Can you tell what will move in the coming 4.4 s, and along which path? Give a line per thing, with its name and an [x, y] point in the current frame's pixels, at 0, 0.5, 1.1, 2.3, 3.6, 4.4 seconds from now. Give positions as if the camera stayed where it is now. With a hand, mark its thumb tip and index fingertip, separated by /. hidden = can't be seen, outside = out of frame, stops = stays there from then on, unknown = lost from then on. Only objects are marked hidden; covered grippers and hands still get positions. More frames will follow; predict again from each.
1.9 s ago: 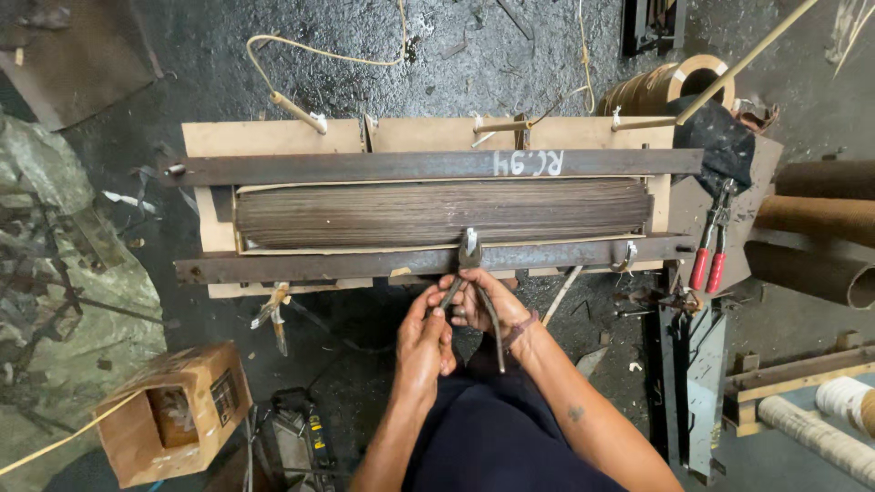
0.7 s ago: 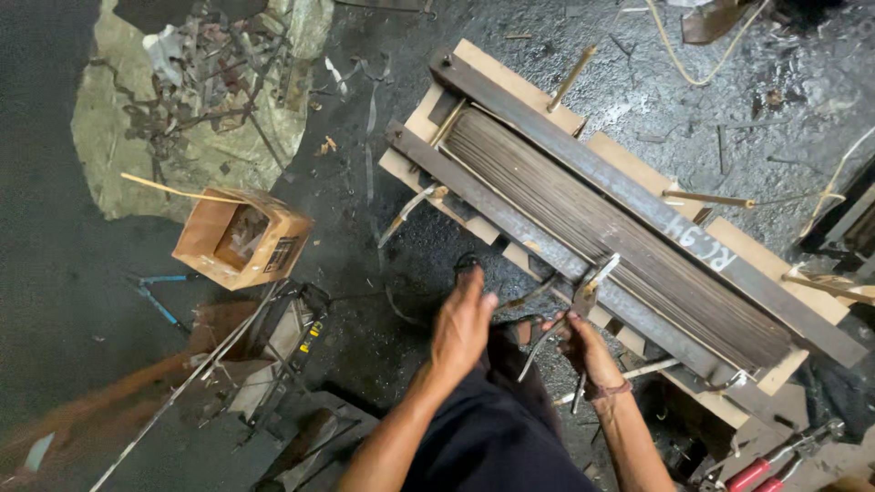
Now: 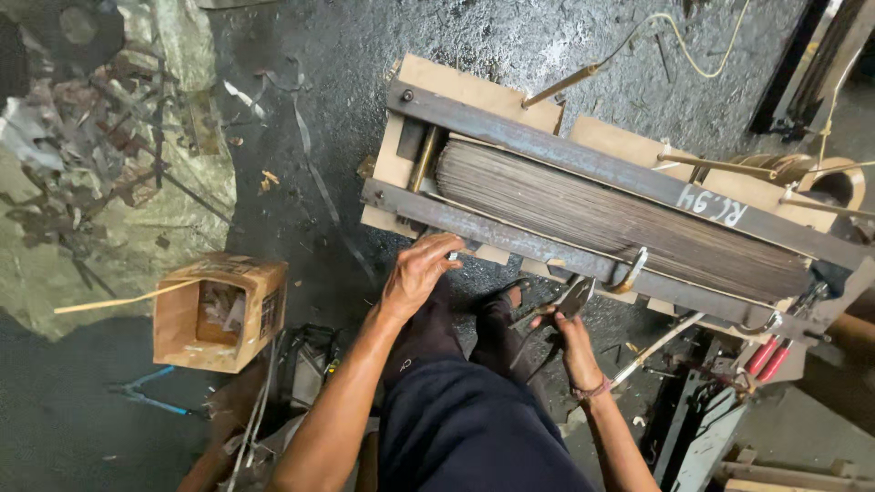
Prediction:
dark steel pliers: [561, 314] [545, 281] [536, 281] [491, 255] [502, 242] [499, 267]
paper-wrapped metal lead: [450, 254] [461, 219] [455, 204] [475, 221] [475, 210] [466, 204]
left hand: [448, 257]/[460, 241] [469, 228]/[454, 209] [462, 215]/[458, 204] [484, 295]/[457, 258] [511, 286]/[492, 268] [465, 216]/[446, 207]
right hand: [558, 309]/[540, 310] [538, 269]/[529, 274] [517, 282]/[527, 280] [452, 249]/[446, 255] [467, 242]/[482, 241] [485, 280]/[492, 290]

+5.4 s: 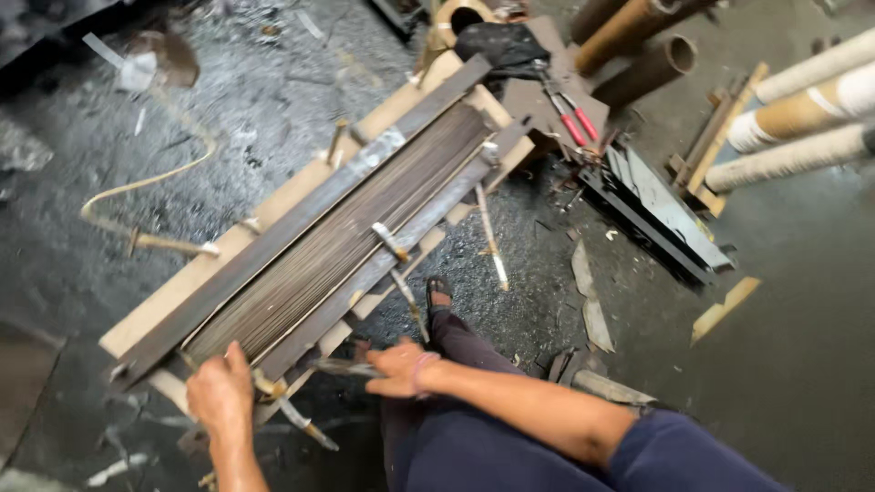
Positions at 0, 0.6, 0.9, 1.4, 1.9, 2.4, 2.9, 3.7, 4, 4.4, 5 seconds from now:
dark steel pliers: [349, 368] [593, 334] [633, 293] [598, 224] [472, 50] [424, 88] stops
red-handled bolt cutters: [562, 104] [562, 104] [562, 104] [562, 104] [562, 104] [562, 104] [562, 104] [555, 104] [576, 68] [567, 20] [492, 77]
paper-wrapped metal lead: [267, 385] [238, 394] [221, 399] stops
left hand: [236, 341]/[228, 364] [288, 338]/[280, 349] [431, 316]/[419, 314] [459, 246]/[452, 246] [475, 293]/[455, 302] [532, 277]/[520, 288] [524, 295]/[513, 302] [550, 288]/[541, 294] [509, 244]/[504, 245] [452, 182]/[437, 185] [432, 186]/[421, 187]
right hand: [367, 389]/[377, 368] [574, 338]/[586, 336] [609, 294]/[616, 294] [581, 232]/[586, 248] [489, 81]/[462, 58] [440, 107]/[402, 104] [577, 126]/[587, 125] [552, 123]/[567, 125] [576, 92]/[594, 92] [597, 49]/[612, 51] [543, 73]/[547, 65]

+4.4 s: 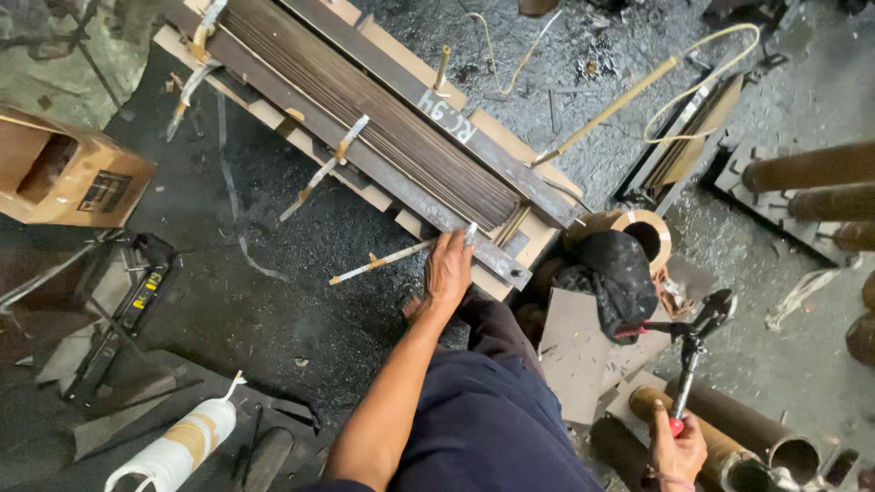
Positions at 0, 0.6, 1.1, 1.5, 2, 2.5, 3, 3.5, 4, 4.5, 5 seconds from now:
red-handled bolt cutters: [680, 348] [595, 274] [570, 197] [507, 157] [425, 186] [416, 152] [410, 152] [403, 157] [400, 151] [425, 222] [421, 224]
left hand: [467, 244]/[462, 229] [458, 222]/[455, 212] [516, 238]/[502, 218] [481, 246]/[466, 241] [438, 275]/[428, 281] [469, 232]/[479, 233] [464, 229]/[473, 232] [451, 240]/[461, 245] [459, 228]/[474, 235] [419, 308]/[406, 321] [403, 306]/[397, 320]
right hand: [657, 394]/[660, 414] [612, 332]/[625, 337] [640, 289]/[636, 267] [621, 246]/[595, 213] [513, 205]/[532, 199] [486, 132]/[503, 119] [477, 128]/[499, 117] [485, 146]/[479, 108] [464, 132]/[457, 108] [526, 259]/[527, 237] [491, 267]/[513, 253]

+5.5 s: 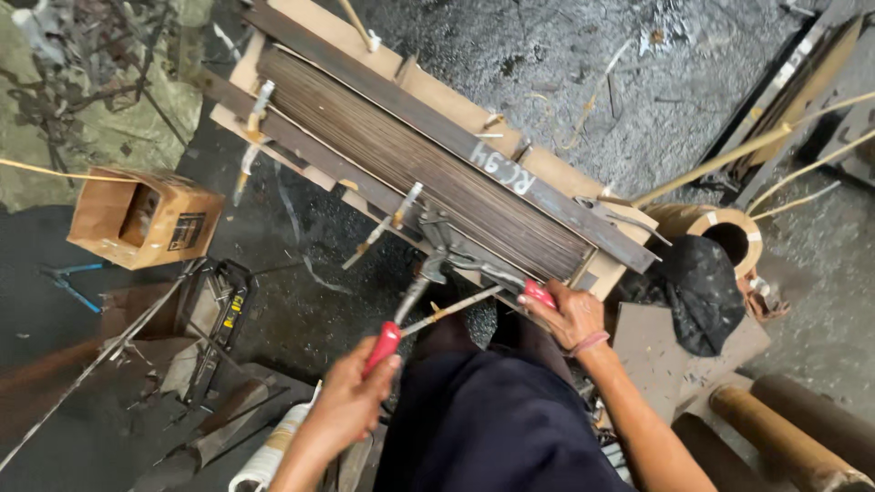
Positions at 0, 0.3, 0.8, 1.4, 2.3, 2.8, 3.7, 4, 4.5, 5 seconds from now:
red-handled bolt cutters: [447, 268] [438, 297] [430, 272] [430, 261] [433, 267] stops
left hand: [396, 361]/[395, 355] [381, 386]/[379, 375] [378, 362]/[376, 342] [372, 341]/[370, 317] [350, 347]/[356, 319] [360, 357]/[359, 322] [377, 329]/[375, 315] [396, 352]/[385, 330] [425, 366]/[394, 334] [378, 346]/[374, 323]
right hand: [524, 303]/[546, 298] [518, 339]/[533, 338] [517, 315]/[545, 312] [512, 311]/[541, 313] [520, 315]/[546, 318] [526, 320]/[550, 322] [524, 313]/[545, 317] [520, 331]/[524, 337] [510, 351]/[522, 352] [536, 327]/[548, 326]

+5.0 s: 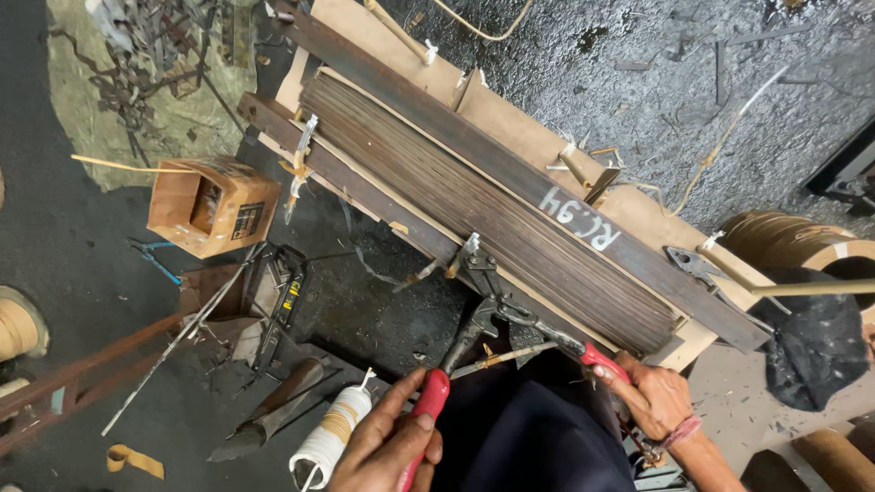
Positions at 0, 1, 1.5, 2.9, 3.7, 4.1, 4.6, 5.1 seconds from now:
dark steel pliers: [707, 275] [707, 275] [707, 275] [716, 265] [745, 270] [827, 356] [575, 262] [598, 261]
red-handled bolt cutters: [498, 313] [493, 305] [512, 341] [532, 238] [546, 230] stops
left hand: [430, 421]/[425, 379] [479, 422]/[463, 382] [542, 393]/[519, 375] [581, 285]/[575, 307] [516, 296]/[507, 294] [548, 286]/[551, 290] [581, 280]/[589, 281] [597, 263]/[618, 286]
right hand: [603, 375]/[616, 370] [655, 406]/[590, 421] [582, 378]/[549, 403] [752, 270]/[763, 267] [747, 301]/[774, 259] [777, 380]/[778, 362] [594, 322]/[610, 280] [621, 314]/[644, 279]

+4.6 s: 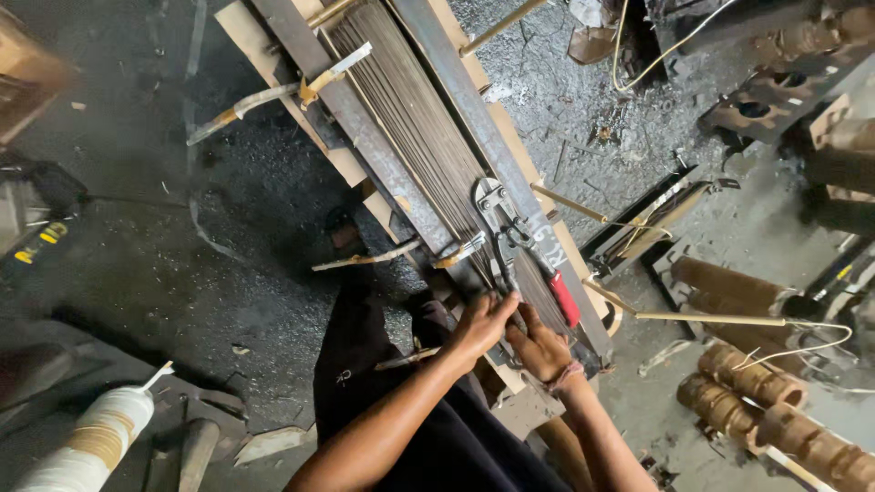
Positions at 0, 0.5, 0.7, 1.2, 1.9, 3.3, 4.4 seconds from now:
dark steel pliers: [503, 277] [518, 280] [520, 281] [517, 293] [495, 289] [445, 444] hidden
left hand: [515, 294]/[501, 296] [531, 283]/[534, 304] [532, 287]/[524, 312] [505, 297]/[510, 318] [441, 274]/[455, 288] [445, 379]/[447, 382] [139, 272]/[145, 269]
right hand: [509, 330]/[519, 298] [532, 326]/[542, 301] [534, 332]/[541, 325] [507, 354]/[526, 350] [483, 347]/[513, 342] [432, 474]/[448, 436] [392, 336]/[405, 308]

